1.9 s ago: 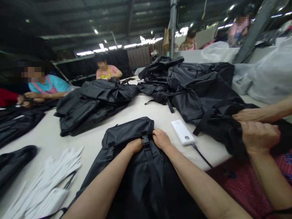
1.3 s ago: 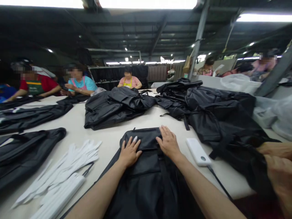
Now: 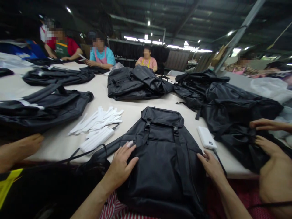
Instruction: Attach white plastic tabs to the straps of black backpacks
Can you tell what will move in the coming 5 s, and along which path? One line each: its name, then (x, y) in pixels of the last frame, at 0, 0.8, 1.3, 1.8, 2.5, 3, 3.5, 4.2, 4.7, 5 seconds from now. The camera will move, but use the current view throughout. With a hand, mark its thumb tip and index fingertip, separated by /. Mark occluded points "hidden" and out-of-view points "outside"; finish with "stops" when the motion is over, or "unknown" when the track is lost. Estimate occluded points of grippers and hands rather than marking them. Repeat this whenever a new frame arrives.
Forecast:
black backpack: (161, 159) (159, 162) (209, 166) (145, 136) (147, 134) (157, 151) (153, 149) (153, 154) (154, 155) (154, 151)
left hand: (136, 155)/(135, 144) (138, 206)/(154, 177) (136, 201)/(148, 187) (160, 166)/(165, 165) (119, 131)/(109, 125) (122, 167)/(115, 155) (120, 165)/(117, 151) (120, 169)/(117, 155) (119, 171)/(118, 157) (116, 170)/(117, 158)
right hand: (199, 154)/(203, 151) (200, 150)/(195, 152) (244, 68)/(234, 71) (117, 67)/(122, 72) (182, 141)/(188, 138) (197, 145)/(196, 140) (184, 153)/(174, 139) (160, 151)/(159, 143) (155, 164)/(158, 147) (158, 155)/(159, 142)

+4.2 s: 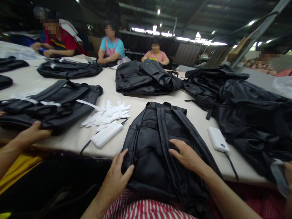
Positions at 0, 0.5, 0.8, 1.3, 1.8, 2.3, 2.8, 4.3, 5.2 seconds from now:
black backpack: (162, 152) (163, 152) (164, 149) (166, 156) (162, 152) (165, 152) (168, 155) (168, 154) (166, 151)
left hand: (129, 164)/(126, 150) (128, 166)/(127, 152) (126, 165)/(126, 153) (166, 172)/(166, 160) (152, 150)/(155, 156) (157, 148)/(160, 150) (151, 135)/(148, 131) (146, 144)/(147, 142) (139, 155)/(139, 152)
right hand: (169, 150)/(168, 141) (164, 162)/(167, 145) (168, 153)/(169, 140) (171, 113)/(171, 107) (163, 116)/(163, 108) (161, 142)/(154, 138) (153, 129)/(152, 130) (149, 116)/(148, 122) (160, 129)/(158, 131)

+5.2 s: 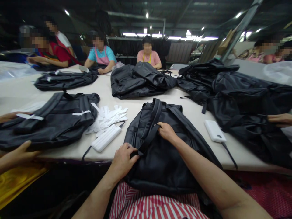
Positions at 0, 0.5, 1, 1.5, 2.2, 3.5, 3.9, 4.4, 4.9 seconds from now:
black backpack: (164, 148) (165, 148) (162, 148) (162, 149) (160, 144) (178, 146) (175, 151) (170, 149) (168, 146)
left hand: (138, 154)/(139, 151) (138, 155)/(138, 154) (137, 156)/(137, 155) (137, 156)/(137, 153) (195, 154)/(198, 149) (198, 124)/(194, 124) (204, 128)/(198, 121) (192, 122)/(188, 122) (195, 130)/(193, 130)
right hand: (157, 127)/(156, 129) (154, 123)/(152, 124) (164, 91)/(164, 92) (208, 127)/(204, 127) (230, 173)/(229, 170) (217, 131)/(207, 123) (201, 118)/(198, 126) (190, 113)/(188, 117) (189, 121)/(185, 124)

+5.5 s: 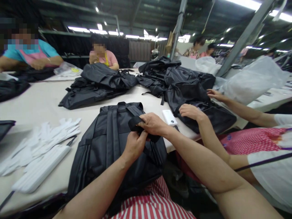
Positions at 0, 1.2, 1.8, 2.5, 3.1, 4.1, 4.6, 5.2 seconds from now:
left hand: (147, 129)/(148, 132) (149, 136)/(149, 131) (151, 141)/(149, 135) (147, 136)/(150, 132) (144, 138)/(147, 138) (141, 142)/(146, 141) (144, 147)/(147, 150) (152, 151)/(153, 152)
right hand: (135, 122)/(138, 125) (137, 129)/(141, 134) (136, 129)/(136, 135) (138, 125)/(139, 132) (153, 137)/(155, 142) (148, 153)/(151, 140) (152, 159)/(148, 153) (152, 157)/(162, 138)

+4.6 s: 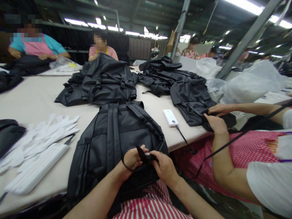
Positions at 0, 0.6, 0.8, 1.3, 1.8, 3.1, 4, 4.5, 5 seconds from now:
black backpack: (118, 152) (118, 151) (118, 150) (120, 151) (119, 152) (124, 151) (110, 160) (98, 162) (117, 152)
left hand: (147, 147)/(150, 151) (156, 152)/(155, 152) (153, 152)/(150, 151) (127, 126)/(125, 123) (131, 104)/(131, 102) (119, 142)/(116, 131) (89, 169)/(91, 175) (39, 126)/(55, 127) (66, 150)/(79, 148)
right hand: (155, 159)/(151, 153) (155, 157)/(165, 138) (155, 156)/(159, 143) (150, 156)/(150, 156) (147, 157)/(150, 162) (125, 134)/(128, 123) (98, 155)/(84, 155) (50, 189)/(51, 176) (106, 139)/(101, 137)

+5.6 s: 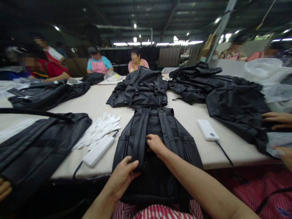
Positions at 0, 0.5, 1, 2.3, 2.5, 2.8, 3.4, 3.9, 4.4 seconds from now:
left hand: (139, 161)/(137, 159) (143, 169)/(140, 168) (142, 166)/(142, 165) (140, 161)/(141, 161) (143, 161)/(144, 161) (142, 154)/(145, 154) (140, 148)/(146, 156) (143, 150)/(147, 155) (143, 152)/(148, 152)
right hand: (146, 142)/(141, 139) (147, 159)/(150, 167) (147, 160)/(148, 153) (149, 145)/(145, 151) (145, 146)/(146, 151) (144, 147)/(147, 152) (143, 147)/(146, 154) (144, 145)/(146, 153) (143, 147)/(142, 154)

